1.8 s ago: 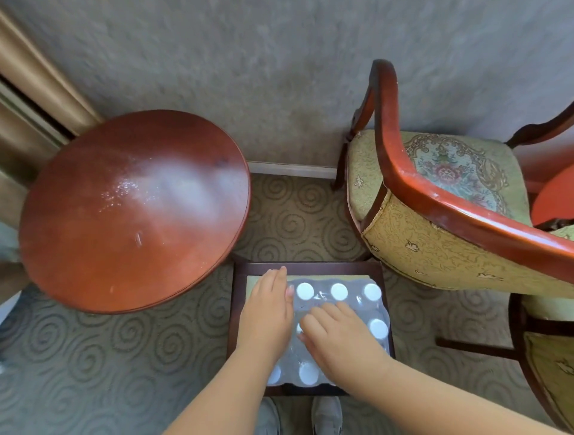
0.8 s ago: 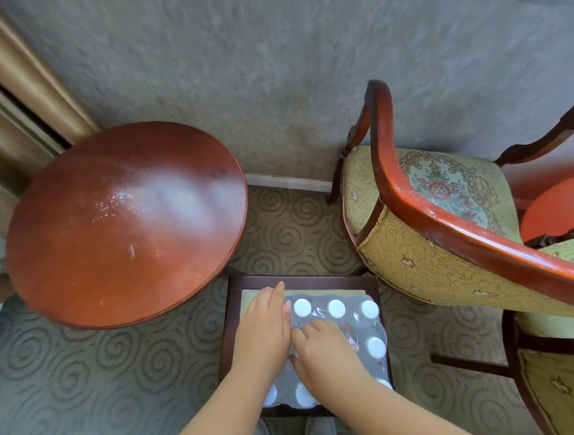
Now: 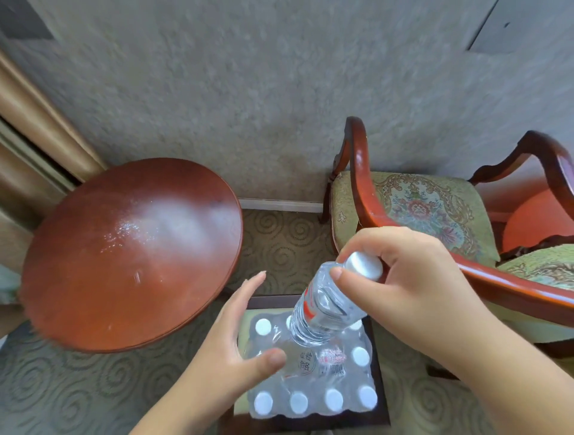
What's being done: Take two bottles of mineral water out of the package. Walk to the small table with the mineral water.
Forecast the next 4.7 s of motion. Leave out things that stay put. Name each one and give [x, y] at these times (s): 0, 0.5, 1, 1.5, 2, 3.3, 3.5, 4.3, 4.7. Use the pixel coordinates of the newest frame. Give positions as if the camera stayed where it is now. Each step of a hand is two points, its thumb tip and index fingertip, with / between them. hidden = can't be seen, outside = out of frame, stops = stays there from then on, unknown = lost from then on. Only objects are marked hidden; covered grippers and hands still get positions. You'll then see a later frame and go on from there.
clear water bottle with white cap and red label: [328, 300] [277, 295] [245, 323] [234, 332] [249, 320] hidden hidden hidden hidden
clear water bottle with white cap and red label: [326, 359] [326, 359] [323, 360] [321, 361] [366, 315] hidden hidden hidden hidden
left hand: [286, 348]/[263, 274] [294, 341]/[271, 299] [288, 361]/[248, 305] [279, 370]/[239, 313] [294, 362]/[253, 304] unknown
right hand: [336, 270]/[348, 275] [326, 234]/[298, 287] [316, 355]/[314, 354] [314, 355]/[327, 363] [370, 291]/[390, 302] unknown

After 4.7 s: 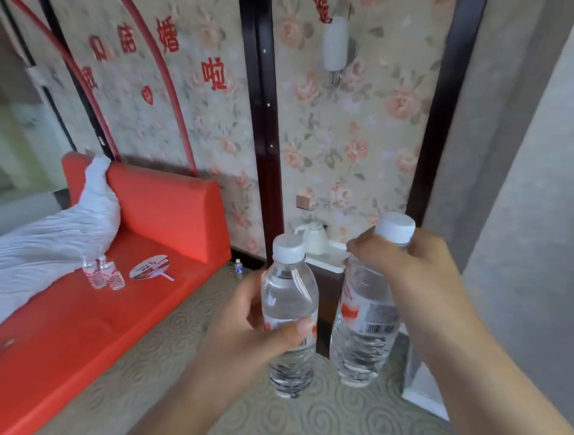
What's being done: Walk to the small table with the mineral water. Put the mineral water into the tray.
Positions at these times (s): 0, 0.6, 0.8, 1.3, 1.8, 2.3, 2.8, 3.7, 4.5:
clear water bottle with white cap and red label: [290, 318] [268, 187] [277, 189] [301, 230] [304, 242] stops
clear water bottle with white cap and red label: [370, 305] [285, 188] [289, 192] [309, 232] [312, 246] stops
left hand: [309, 329]/[298, 283] [276, 202]/[275, 187] [284, 205]/[286, 194] [305, 245]/[306, 236] [305, 257]/[309, 249] [303, 258]/[309, 248] [303, 255]/[308, 247] [285, 246]/[285, 246] [310, 240]/[309, 239]
right hand: [358, 245]/[366, 250] [284, 181]/[287, 187] [289, 191]/[289, 191] [308, 241]/[308, 235] [309, 256]/[309, 251] [307, 255]/[315, 248] [310, 255]/[315, 248] [312, 253]/[313, 255] [320, 241]/[321, 241]

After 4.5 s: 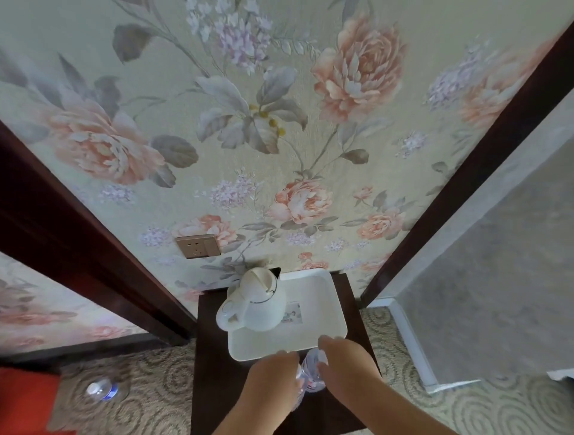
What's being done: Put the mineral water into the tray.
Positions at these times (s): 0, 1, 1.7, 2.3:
clear water bottle with white cap and red label: [297, 386] [306, 271] [306, 268] [305, 264]
clear water bottle with white cap and red label: [314, 370] [319, 266] [320, 267] [317, 262]
left hand: [304, 376]/[295, 366] [305, 260]/[303, 255] [307, 257]/[294, 255] [300, 255]/[299, 244]
right hand: [325, 358]/[321, 349] [322, 254]/[323, 254] [327, 257]/[313, 254] [326, 250]/[317, 247]

